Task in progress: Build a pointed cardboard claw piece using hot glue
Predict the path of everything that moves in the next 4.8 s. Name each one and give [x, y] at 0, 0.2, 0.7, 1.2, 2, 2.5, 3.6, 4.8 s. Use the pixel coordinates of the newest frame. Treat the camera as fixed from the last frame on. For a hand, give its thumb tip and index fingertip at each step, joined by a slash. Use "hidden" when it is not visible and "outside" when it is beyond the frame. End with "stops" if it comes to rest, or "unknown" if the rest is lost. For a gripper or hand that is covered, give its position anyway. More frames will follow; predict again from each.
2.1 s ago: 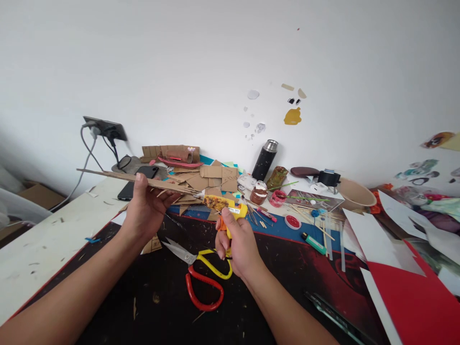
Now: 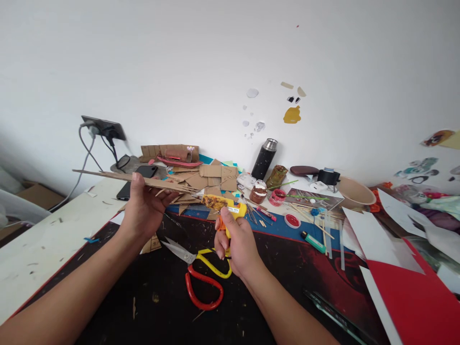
yellow hot glue gun: [226, 205] [226, 205] [225, 206] [216, 212] [225, 207] stops
right hand: [224, 204]/[216, 229] [224, 204]/[216, 228] [224, 204]/[215, 229] [214, 210]/[206, 233] [223, 204]/[212, 227] stops

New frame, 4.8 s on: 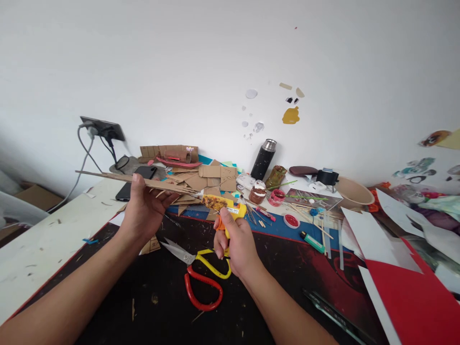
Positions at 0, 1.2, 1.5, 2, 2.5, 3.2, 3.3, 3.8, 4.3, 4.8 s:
pointed cardboard claw piece: [139, 181] [141, 181] [141, 181] [128, 177] [126, 177] [132, 176] [131, 177] [152, 184] [164, 188] [165, 188]
yellow hot glue gun: [226, 206] [226, 205] [227, 205] [200, 225] [177, 251] [184, 245] [184, 242] [191, 238] stops
left hand: [138, 172]/[158, 179] [137, 172]/[159, 178] [141, 173]/[156, 181] [126, 166]/[145, 179] [127, 166]/[144, 176] [132, 170]/[151, 176] [131, 170]/[152, 176] [157, 179]/[175, 178] [171, 185]/[185, 183] [172, 186]/[185, 183]
right hand: [224, 205]/[215, 228] [224, 204]/[215, 227] [224, 204]/[213, 226] [194, 225]/[195, 244] [171, 260]/[180, 265] [188, 245]/[203, 250] [191, 241]/[202, 246] [202, 223]/[212, 213] [205, 223]/[207, 216] [207, 222]/[207, 219]

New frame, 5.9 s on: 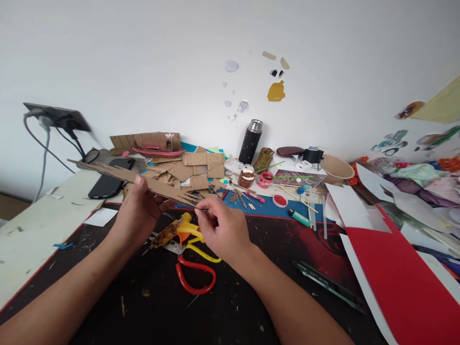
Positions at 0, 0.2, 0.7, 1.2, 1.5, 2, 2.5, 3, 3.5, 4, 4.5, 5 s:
pointed cardboard claw piece: [138, 179] [138, 179] [137, 178] [136, 178] [135, 178] [129, 178] [126, 176] [128, 176] [129, 177] [136, 179] stops
left hand: [144, 176]/[164, 172] [143, 175]/[164, 171] [142, 175]/[163, 171] [141, 175]/[160, 172] [142, 174]/[161, 171] [135, 171]/[157, 170] [131, 170]/[152, 172] [134, 171]/[155, 171] [135, 171]/[157, 170] [146, 175]/[163, 173] stops
right hand: [197, 210]/[194, 210] [197, 211]/[194, 210] [197, 210]/[194, 211] [198, 210]/[196, 212] [199, 210]/[196, 214] [206, 199]/[208, 205] [211, 190]/[215, 199] [208, 191]/[211, 206] [198, 205]/[204, 203] [190, 215]/[194, 206] [194, 212]/[195, 210] [196, 211]/[196, 211]

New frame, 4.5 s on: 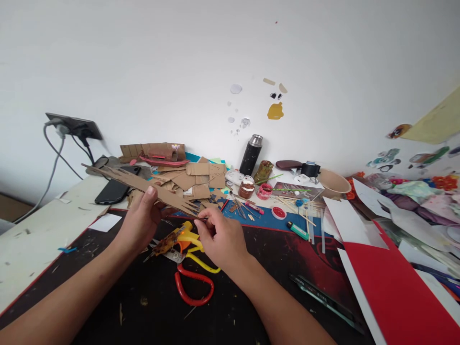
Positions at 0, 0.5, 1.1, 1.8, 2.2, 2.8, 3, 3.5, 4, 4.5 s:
pointed cardboard claw piece: [145, 188] [145, 187] [145, 187] [143, 186] [143, 186] [142, 186] [142, 186] [137, 184] [131, 182] [122, 180]
left hand: [157, 186]/[170, 182] [157, 185]/[170, 182] [156, 185]/[169, 184] [154, 184]/[166, 183] [154, 185]/[168, 182] [153, 185]/[166, 183] [152, 184]/[165, 182] [147, 181]/[162, 182] [142, 178]/[153, 183] [133, 174]/[143, 178]
right hand: [196, 221]/[197, 219] [198, 220]/[197, 220] [199, 220]/[197, 219] [198, 220]/[197, 220] [198, 220]/[197, 219] [199, 219]/[197, 221] [199, 219]/[197, 221] [204, 218]/[203, 222] [214, 209]/[216, 223] [210, 202]/[213, 221]

